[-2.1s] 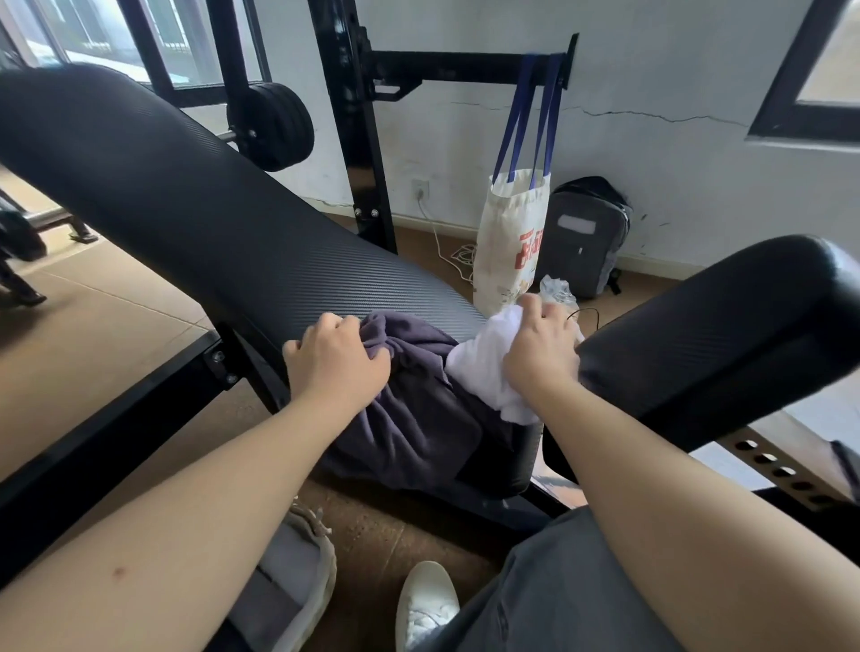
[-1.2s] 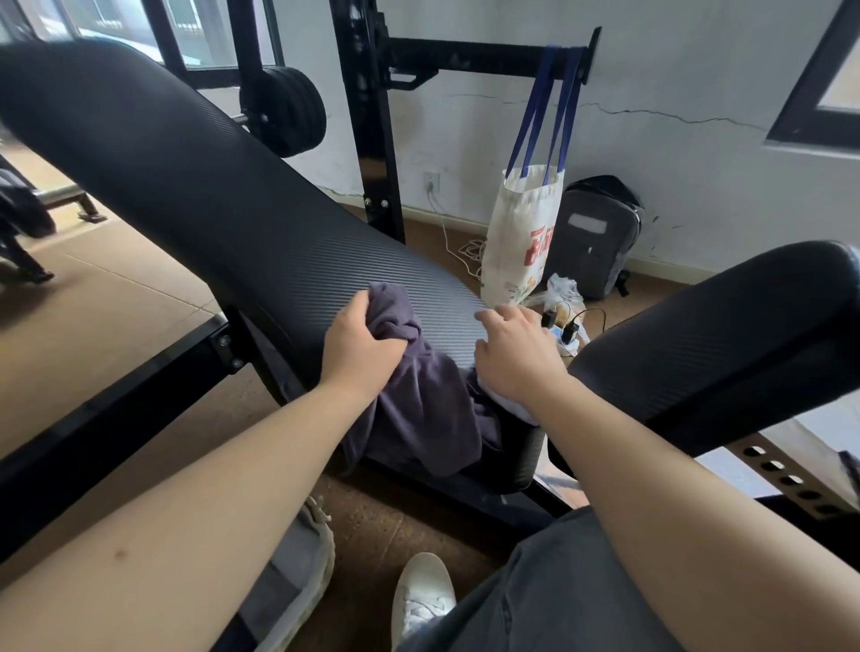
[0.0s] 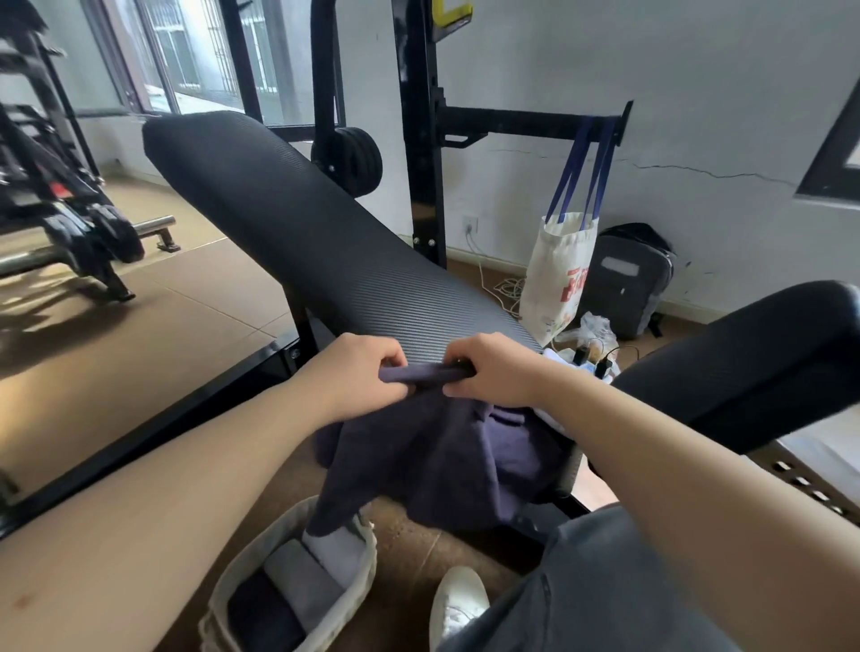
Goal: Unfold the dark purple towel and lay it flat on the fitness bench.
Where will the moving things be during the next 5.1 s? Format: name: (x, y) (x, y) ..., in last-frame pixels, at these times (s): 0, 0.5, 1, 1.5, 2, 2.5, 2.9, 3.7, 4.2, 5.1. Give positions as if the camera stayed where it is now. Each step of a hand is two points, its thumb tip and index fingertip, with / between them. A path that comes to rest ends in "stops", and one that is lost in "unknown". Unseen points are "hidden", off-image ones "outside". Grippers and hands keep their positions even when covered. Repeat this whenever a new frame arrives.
dark purple towel: (430, 444) (394, 439) (362, 439) (309, 436) (357, 405) (332, 421) (328, 419) (328, 379) (374, 320) (412, 237)
left hand: (407, 385)/(404, 377) (333, 399)/(318, 395) (253, 363)/(251, 366) (324, 322)/(325, 307) (297, 284)/(294, 267) (331, 282)/(322, 272) (313, 311)/(308, 302) (226, 219)/(182, 266) (138, 99)/(105, 98) (240, 60)/(238, 81)
right hand: (447, 388)/(446, 372) (463, 342)/(466, 335) (460, 336)/(456, 334) (342, 336)/(312, 306) (381, 305)/(342, 288) (317, 281)/(321, 277) (351, 247)/(348, 253) (467, 147)/(461, 148) outside (416, 53)/outside

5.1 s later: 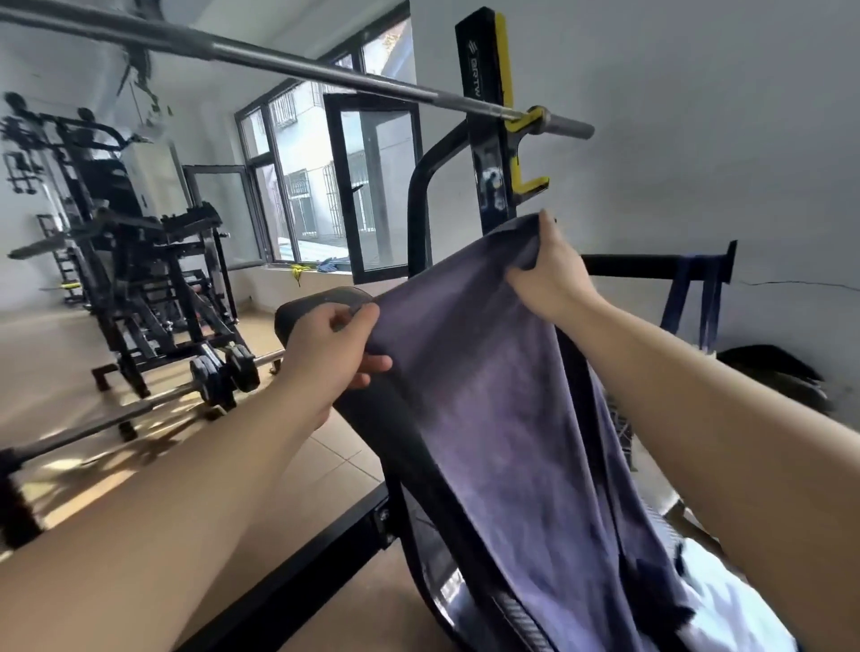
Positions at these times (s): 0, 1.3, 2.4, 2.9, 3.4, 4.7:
dark purple towel: (517, 437) (407, 417) (457, 450) (459, 446) (451, 451) (442, 421)
left hand: (364, 300)/(360, 309) (294, 348)/(291, 344) (432, 415)/(428, 399) (523, 505)/(514, 481) (567, 587)/(557, 562) (430, 405)/(422, 435)
right hand: (512, 264)/(544, 205) (386, 316)/(392, 306) (488, 399)/(494, 383) (569, 507)/(572, 493) (607, 500)/(609, 502) (574, 378)/(546, 367)

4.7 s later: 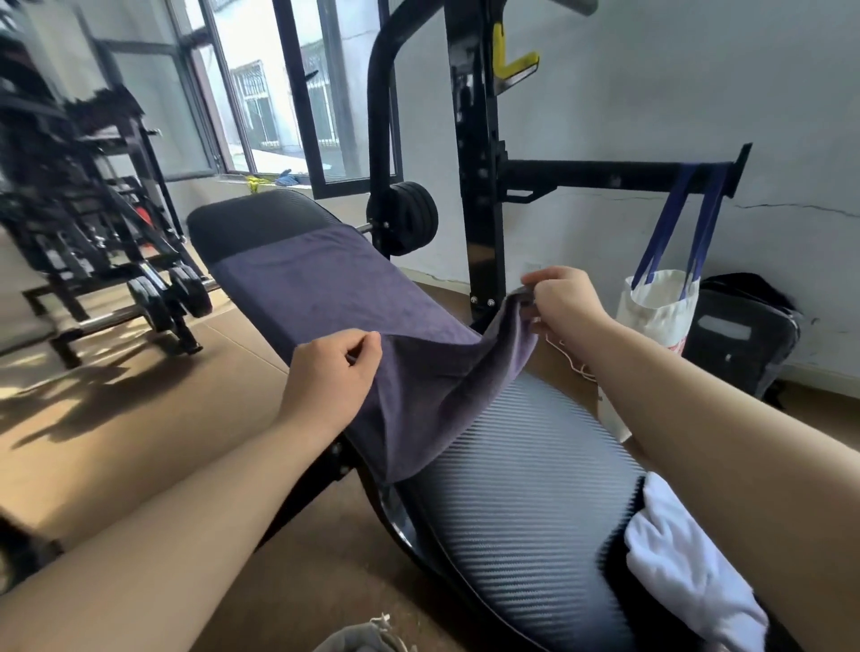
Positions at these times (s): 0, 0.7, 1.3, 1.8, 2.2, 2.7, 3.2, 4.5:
dark purple towel: (390, 350) (355, 321) (338, 317) (344, 320) (321, 329) (255, 362) (233, 491) (238, 574)
left hand: (371, 331)/(360, 367) (222, 252)/(240, 269) (206, 252)/(217, 255) (224, 265)/(222, 265) (182, 268)/(176, 264) (49, 305)/(48, 304) (50, 456)/(45, 457) (79, 547)/(74, 550)
right hand: (550, 301)/(518, 287) (406, 200)/(398, 210) (358, 217)/(355, 227) (358, 241)/(353, 237) (366, 224)/(361, 226) (332, 226)/(322, 219) (351, 348)/(347, 343) (350, 463)/(343, 443)

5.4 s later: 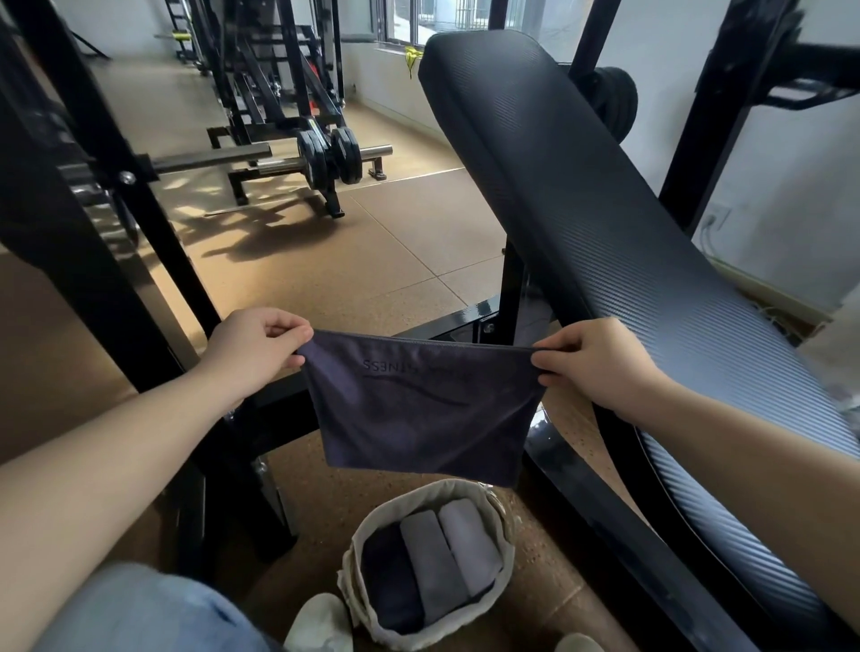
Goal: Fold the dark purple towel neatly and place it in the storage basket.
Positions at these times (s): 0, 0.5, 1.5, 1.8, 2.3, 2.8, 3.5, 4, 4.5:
dark purple towel: (422, 406) (413, 412) (435, 419) (436, 413) (444, 412) (455, 428) (432, 422) (431, 415) (431, 429)
left hand: (307, 326)/(311, 326) (366, 333)/(363, 326) (435, 348)/(432, 338) (433, 352)/(432, 340) (429, 360)/(420, 348) (403, 367)/(401, 364) (377, 367)/(389, 366) (384, 362)/(399, 376) (406, 396)/(410, 385)
right hand: (537, 357)/(534, 353) (466, 349)/(468, 351) (442, 352)/(441, 354) (445, 350)/(438, 349) (446, 360)/(451, 353) (469, 372)/(460, 369) (469, 377)/(463, 370) (483, 376)/(475, 370) (474, 404)/(466, 391)

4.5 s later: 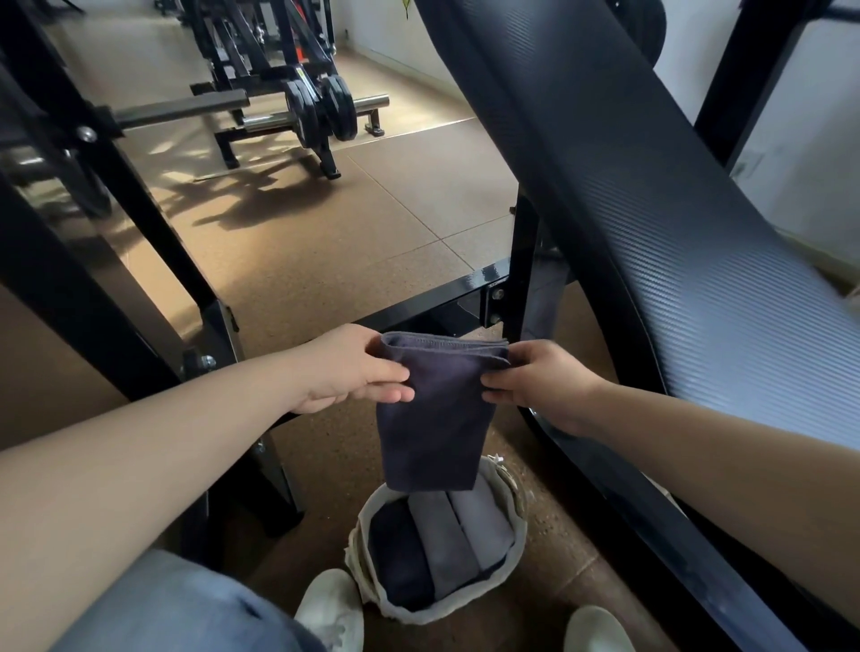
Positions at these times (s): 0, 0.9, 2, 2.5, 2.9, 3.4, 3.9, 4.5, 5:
dark purple towel: (435, 410) (450, 391) (443, 395) (443, 391) (436, 394) (431, 416) (443, 391) stops
left hand: (407, 375)/(411, 362) (391, 367)/(415, 337) (400, 361)/(412, 347) (402, 355)/(398, 351) (401, 334)/(402, 335) (391, 343)/(389, 330) (392, 360)/(410, 349) (407, 386)/(420, 331) (394, 377)/(414, 361)
right hand: (483, 381)/(474, 367) (483, 360)/(476, 342) (491, 371)/(481, 348) (487, 372)/(492, 359) (491, 356)/(493, 346) (483, 353)/(484, 334) (481, 376)/(466, 354) (487, 385)/(469, 345) (486, 372)/(470, 346)

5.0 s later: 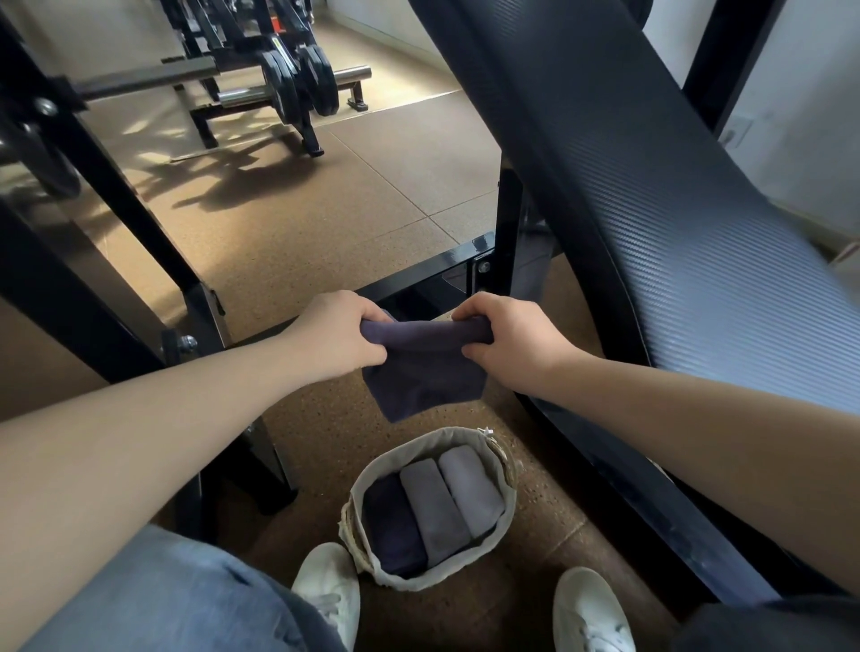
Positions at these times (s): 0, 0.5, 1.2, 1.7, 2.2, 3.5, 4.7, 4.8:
dark purple towel: (426, 360) (432, 352) (426, 342) (434, 336) (430, 363) (457, 400) (400, 507) (398, 507)
left hand: (377, 350)/(398, 333) (396, 319)/(392, 306) (397, 355)/(399, 295) (400, 336)/(390, 317) (391, 387)/(396, 356) (408, 381)/(426, 329) (394, 538)/(397, 499) (395, 533)/(394, 497)
right hand: (470, 342)/(454, 316) (482, 324)/(467, 302) (466, 357)/(451, 309) (472, 320)/(466, 296) (457, 374)/(460, 336) (474, 401)/(444, 350) (416, 529)/(404, 479) (408, 530)/(400, 475)

